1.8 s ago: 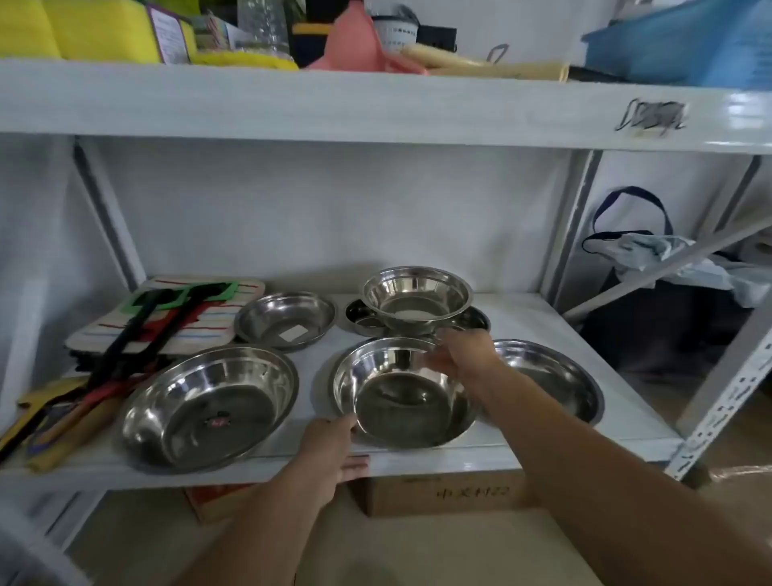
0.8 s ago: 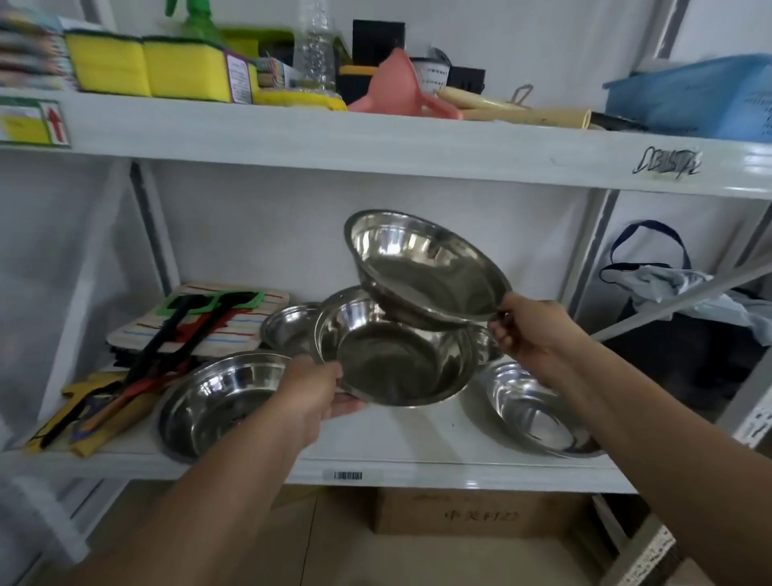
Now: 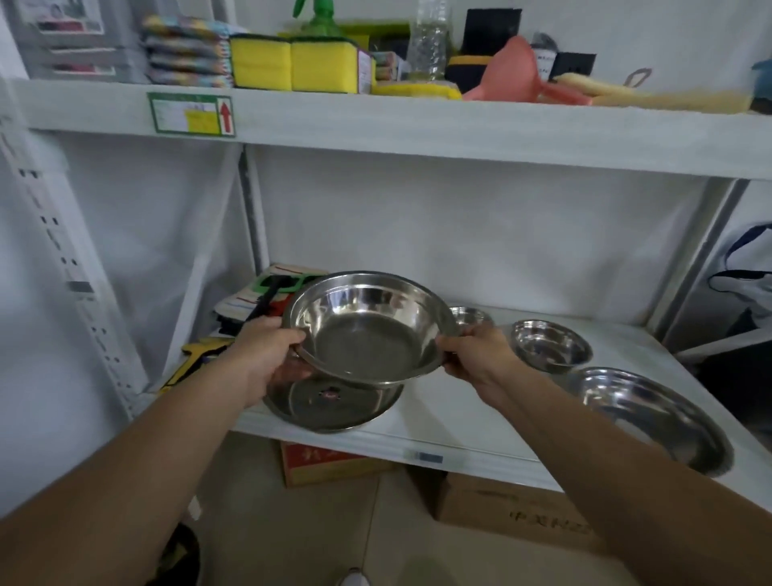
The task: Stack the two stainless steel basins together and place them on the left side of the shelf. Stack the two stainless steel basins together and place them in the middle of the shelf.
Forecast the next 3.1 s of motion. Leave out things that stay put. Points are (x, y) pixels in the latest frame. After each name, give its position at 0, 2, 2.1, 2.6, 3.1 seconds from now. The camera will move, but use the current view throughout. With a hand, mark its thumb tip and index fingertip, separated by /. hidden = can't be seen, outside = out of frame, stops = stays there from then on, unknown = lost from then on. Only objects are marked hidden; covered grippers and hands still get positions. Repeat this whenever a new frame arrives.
deep stainless steel basin: (369, 326) (333, 363) stops
shallow steel basin with white label: hidden (415, 282) (429, 272) (520, 313) (571, 377)
shallow plain steel basin: (645, 419) (645, 419) (645, 419) (652, 406) (582, 406)
left hand: (304, 338)/(310, 335) (454, 314)/(447, 305) (443, 310)/(446, 301) (495, 346)/(508, 352) (517, 391)/(501, 385)
right hand: (438, 346)/(441, 346) (551, 418)/(542, 419) (579, 422)/(568, 428) (653, 460)/(635, 461) (637, 456)/(623, 463)

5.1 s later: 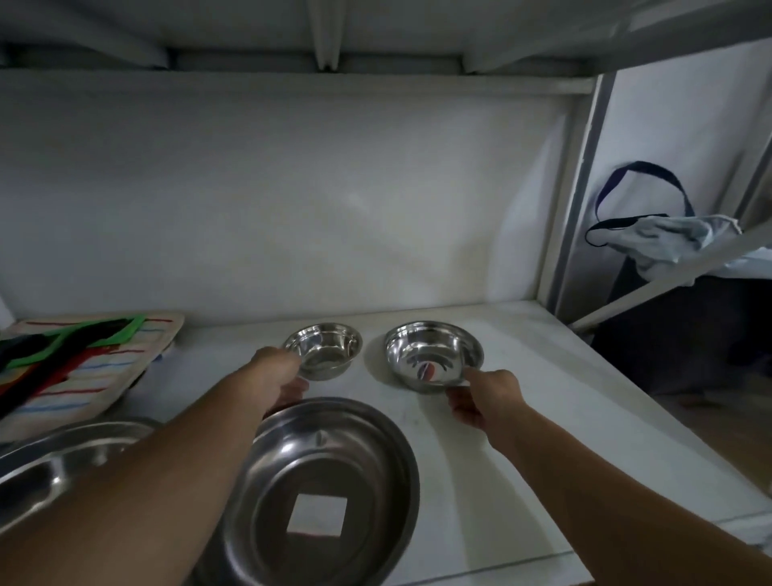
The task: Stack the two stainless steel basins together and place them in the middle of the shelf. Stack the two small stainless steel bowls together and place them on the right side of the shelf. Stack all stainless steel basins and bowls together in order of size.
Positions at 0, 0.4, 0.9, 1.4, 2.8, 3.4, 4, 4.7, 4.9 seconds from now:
shallow steel basin with white label: (311, 495) (311, 495) (311, 495) (311, 495) (282, 517) (258, 431) outside outside (29, 543)
small steel bowl with red sticker: (433, 355) (427, 337) (505, 459) stops
smallest plain steel bowl: (322, 350) (295, 321) (325, 331) (602, 398) (614, 410) stops
left hand: (298, 362)/(297, 374) (270, 343)/(280, 348) (292, 373)/(302, 381) (628, 463)/(620, 456) (229, 565)/(240, 541) (151, 520)/(153, 511) outside outside outside
right hand: (464, 379)/(458, 389) (466, 371)/(457, 369) (560, 516)/(556, 536) outside (480, 551)/(450, 538) (371, 509)/(353, 514) (36, 579)/outside (99, 568)/(107, 575) (198, 528)/(198, 533)

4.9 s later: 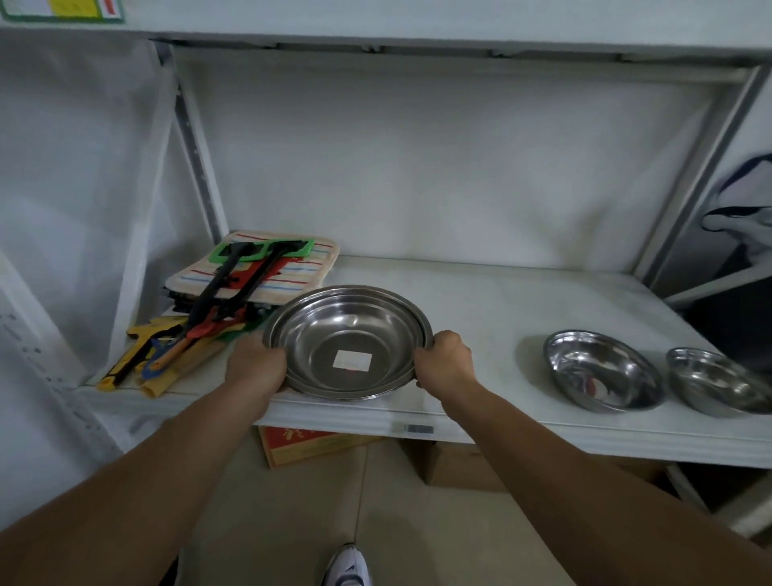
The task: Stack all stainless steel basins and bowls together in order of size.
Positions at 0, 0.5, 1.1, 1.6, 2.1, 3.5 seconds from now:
shallow steel basin with white label: (349, 342) (460, 347) (476, 345) (476, 345) (476, 345) (462, 354)
small steel bowl with red sticker: (603, 371) (603, 371) (603, 371) (606, 371) (580, 302) (458, 358)
smallest plain steel bowl: (720, 382) (720, 382) (720, 382) (703, 382) (707, 351) (456, 349)
left hand: (281, 348)/(290, 347) (399, 348)/(403, 350) (582, 372)/(580, 383) (577, 384)/(585, 399) (543, 319)/(549, 329) (417, 323)/(381, 302)
right hand: (426, 356)/(419, 362) (534, 370)/(528, 370) (670, 376)/(658, 382) (756, 419)/(741, 414) (755, 388)/(735, 386) (513, 328)/(532, 324)

